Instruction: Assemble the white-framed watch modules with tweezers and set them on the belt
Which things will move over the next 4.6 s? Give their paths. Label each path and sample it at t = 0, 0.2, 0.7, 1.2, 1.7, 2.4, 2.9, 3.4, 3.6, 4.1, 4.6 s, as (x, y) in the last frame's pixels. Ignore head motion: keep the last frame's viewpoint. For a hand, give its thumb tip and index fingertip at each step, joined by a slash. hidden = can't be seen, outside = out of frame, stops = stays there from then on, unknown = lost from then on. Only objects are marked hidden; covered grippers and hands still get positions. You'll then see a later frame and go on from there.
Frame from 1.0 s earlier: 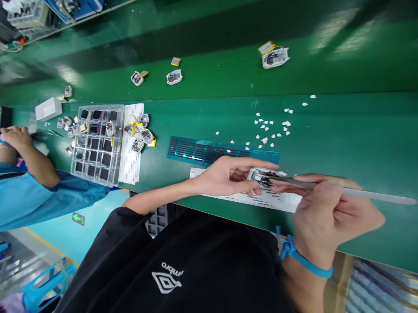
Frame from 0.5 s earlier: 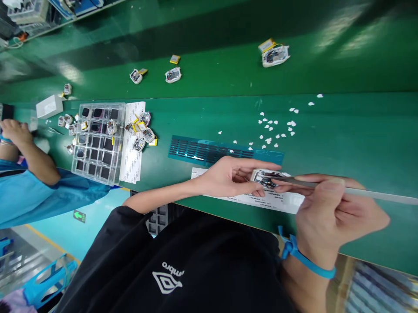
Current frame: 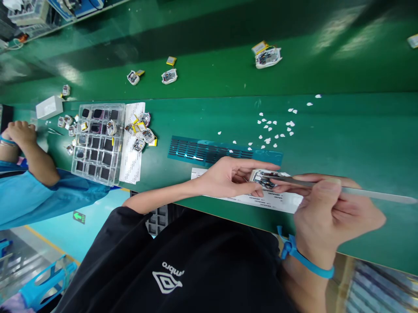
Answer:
metal tweezers: hidden (337, 189) (331, 191) (310, 185) (303, 176) (289, 160) (261, 176) (254, 178) (253, 172) (259, 171) (263, 172)
white-framed watch module with battery: (265, 179) (264, 179) (262, 180) (255, 168) (258, 175) (230, 129) (226, 127) (226, 132) (227, 127) (226, 124) (183, 68)
left hand: (270, 190)/(284, 172) (269, 189)/(283, 172) (262, 180)/(279, 173) (255, 168)/(256, 170) (254, 174)/(255, 173) (229, 125)/(229, 131) (228, 127)/(215, 135) (236, 126)/(216, 138) (228, 127)/(220, 131) (230, 127)/(222, 121) (158, 82)/(154, 62)

